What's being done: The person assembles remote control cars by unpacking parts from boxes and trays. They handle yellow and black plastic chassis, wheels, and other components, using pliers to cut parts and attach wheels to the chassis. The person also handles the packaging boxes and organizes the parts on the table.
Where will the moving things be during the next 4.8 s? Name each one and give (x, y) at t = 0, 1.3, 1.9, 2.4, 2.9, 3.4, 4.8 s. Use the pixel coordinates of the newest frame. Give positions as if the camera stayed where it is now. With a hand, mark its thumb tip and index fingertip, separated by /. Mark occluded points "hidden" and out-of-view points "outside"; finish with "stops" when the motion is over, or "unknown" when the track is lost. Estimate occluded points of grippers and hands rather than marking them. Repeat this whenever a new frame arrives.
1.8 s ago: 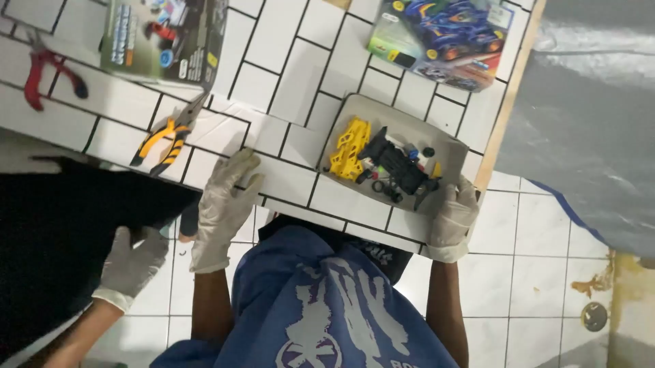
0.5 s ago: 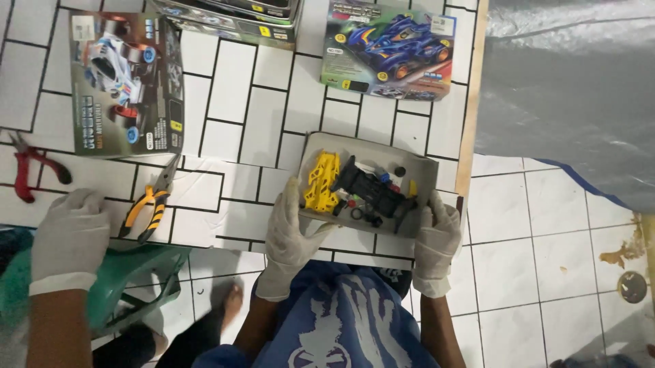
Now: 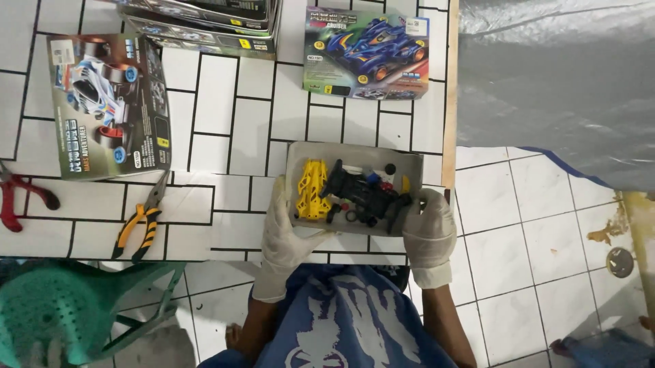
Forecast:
gray cardboard tray of loose car parts: (354, 189) (358, 185) (354, 187) (355, 199) (364, 196) (366, 185) (340, 251)
dark red box lid with white race car picture: hidden hidden hidden hidden hidden (393, 142) (414, 118)
left hand: (337, 229)/(286, 185) (338, 225)/(284, 180) (336, 228)/(279, 183) (270, 168)/(283, 152) (287, 161)/(298, 163) (245, 212)/(258, 183) (259, 254)/(269, 219)
right hand: (418, 200)/(419, 191) (424, 196)/(424, 192) (409, 185)/(417, 179) (421, 179)/(418, 175) (414, 174)/(412, 159) (444, 168)/(444, 164) (472, 140)/(467, 142)

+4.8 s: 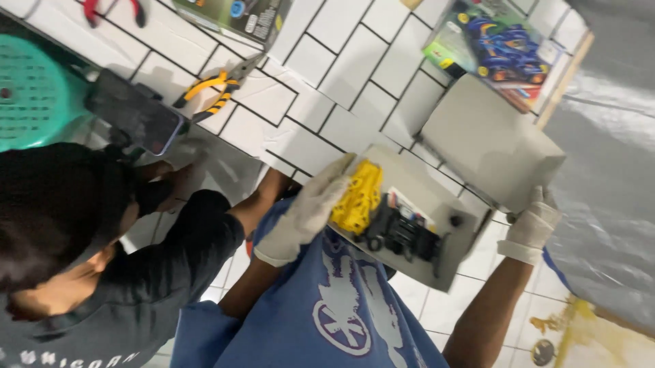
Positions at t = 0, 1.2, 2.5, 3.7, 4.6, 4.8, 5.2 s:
gray cardboard tray of loose car parts: (407, 217) (374, 159) (379, 156) (395, 120) (389, 125) hidden hidden
dark red box lid with white race car picture: (491, 143) (441, 177) (441, 177) (446, 182) (427, 180) stops
left hand: (359, 177)/(372, 153) (348, 114)/(382, 112) (398, 201)/(374, 151) (400, 190)/(372, 139) (411, 136)/(397, 97) (402, 124)/(405, 127) (392, 125)/(407, 122)
right hand: (535, 188)/(527, 188) (466, 227)/(499, 225) (468, 230)/(485, 194) (480, 226)/(494, 204) (486, 194)/(466, 207) (489, 196)/(474, 187) (491, 200)/(477, 187)

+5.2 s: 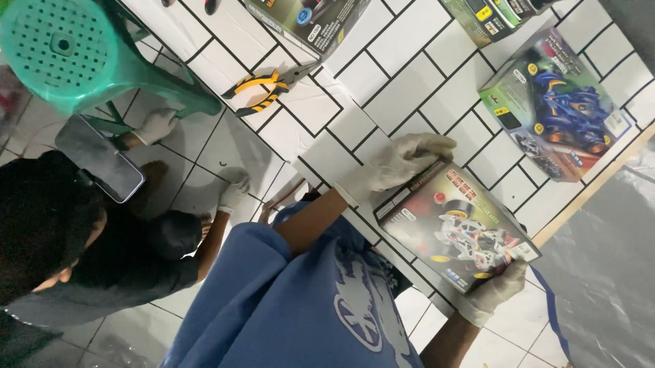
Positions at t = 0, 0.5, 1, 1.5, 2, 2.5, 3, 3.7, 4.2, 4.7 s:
dark red box lid with white race car picture: (458, 225) (456, 223) (456, 218) (464, 214) (460, 216) (459, 212) (464, 212) (447, 211) (450, 212) (445, 217)
left hand: (436, 156)/(453, 157) (436, 187)/(449, 163) (448, 169)/(445, 152) (413, 197)/(403, 175) (390, 201)/(395, 183) (396, 207)/(392, 186) (459, 180)/(472, 132) (514, 227)/(506, 205) (538, 225)/(523, 216) (530, 220)/(533, 220)
right hand: (523, 259)/(509, 240) (520, 252)/(507, 241) (522, 249)/(511, 237) (522, 238)/(526, 232) (516, 243)/(506, 240) (518, 239)/(515, 234) (515, 231)/(521, 225) (521, 228)/(521, 221) (520, 232)/(524, 220) (523, 231)/(530, 218)

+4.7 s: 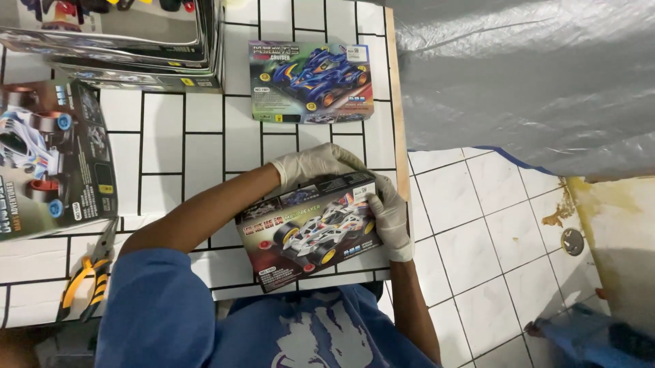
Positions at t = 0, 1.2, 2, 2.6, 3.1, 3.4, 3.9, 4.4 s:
dark red box lid with white race car picture: (310, 231) (321, 99) (342, 148) (346, 160) (334, 167) (312, 125) (309, 59) (305, 61)
box with blue race car picture: (311, 82) (311, 82) (311, 82) (311, 82) (311, 82) (311, 82) (311, 82) (323, 112)
left hand: (361, 177)/(368, 171) (278, 76)/(253, 63) (270, 118)/(276, 113) (285, 137)/(280, 127) (261, 130)/(268, 108) (268, 85)/(249, 83) (266, 90)/(233, 58) (284, 105)/(236, 77)
right hand: (361, 190)/(364, 172) (378, 75)/(379, 89) (384, 120)/(379, 127) (382, 133)/(377, 145) (376, 137)/(375, 141) (385, 116)/(382, 115) (367, 57)/(372, 50) (373, 83)/(365, 83)

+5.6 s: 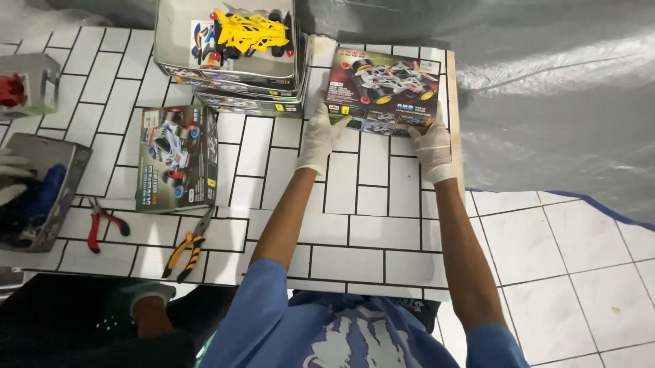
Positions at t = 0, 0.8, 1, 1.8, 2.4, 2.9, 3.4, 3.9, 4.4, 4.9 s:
gray cardboard tray for assembled yellow car: (227, 39) (228, 27) (227, 22) (359, 214) (365, 218) (367, 218) (370, 220) (358, 215) stops
assembled yellow toy car: (252, 34) (250, 31) (249, 23) (380, 220) (380, 220) (380, 220) (380, 220) (380, 220) (365, 215) (356, 211)
colorful sticker sheet: (207, 43) (205, 39) (201, 33) (338, 225) stops
left hand: (357, 120)/(329, 97) (183, 54)/(153, 55) (185, 59)/(154, 46) (319, 241)/(293, 216) (339, 260)/(306, 210) (336, 257)/(305, 215) (335, 254)/(304, 214) (322, 244)/(288, 207) (349, 236)/(349, 194) (341, 232)/(343, 193)
right hand: (403, 121)/(421, 110) (276, 70)/(285, 59) (293, 67)/(301, 49) (403, 254)/(419, 229) (406, 243)/(421, 226) (407, 244)/(421, 226) (415, 245)/(425, 225) (438, 239)/(438, 227) (402, 242)/(407, 235) (416, 231)/(409, 235)

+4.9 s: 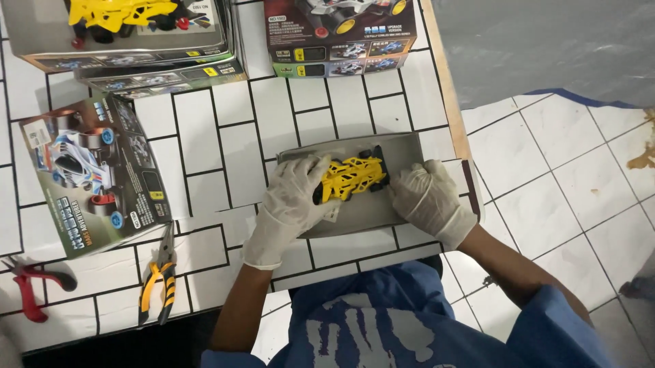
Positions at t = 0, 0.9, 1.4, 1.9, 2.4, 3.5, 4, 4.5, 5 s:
assembled yellow toy car: (350, 178) (352, 177) (350, 176) (341, 191) (349, 191) (351, 192) stops
colorful sticker sheet: (331, 212) (331, 212) (331, 212) (331, 212) (320, 193) (328, 195) (323, 175) stops
left hand: (339, 208)/(328, 161) (344, 208)/(331, 154) (335, 207)/(329, 141) (344, 216)/(322, 146) (320, 181)/(323, 171) (331, 175)/(330, 176) (343, 201)/(320, 188) (334, 214)/(326, 217) (340, 222)/(324, 214)
right hand: (425, 183)/(419, 189) (408, 177)/(416, 185) (381, 186)/(368, 146) (350, 209)/(336, 161) (362, 208)/(346, 168) (364, 209)/(352, 171) stops

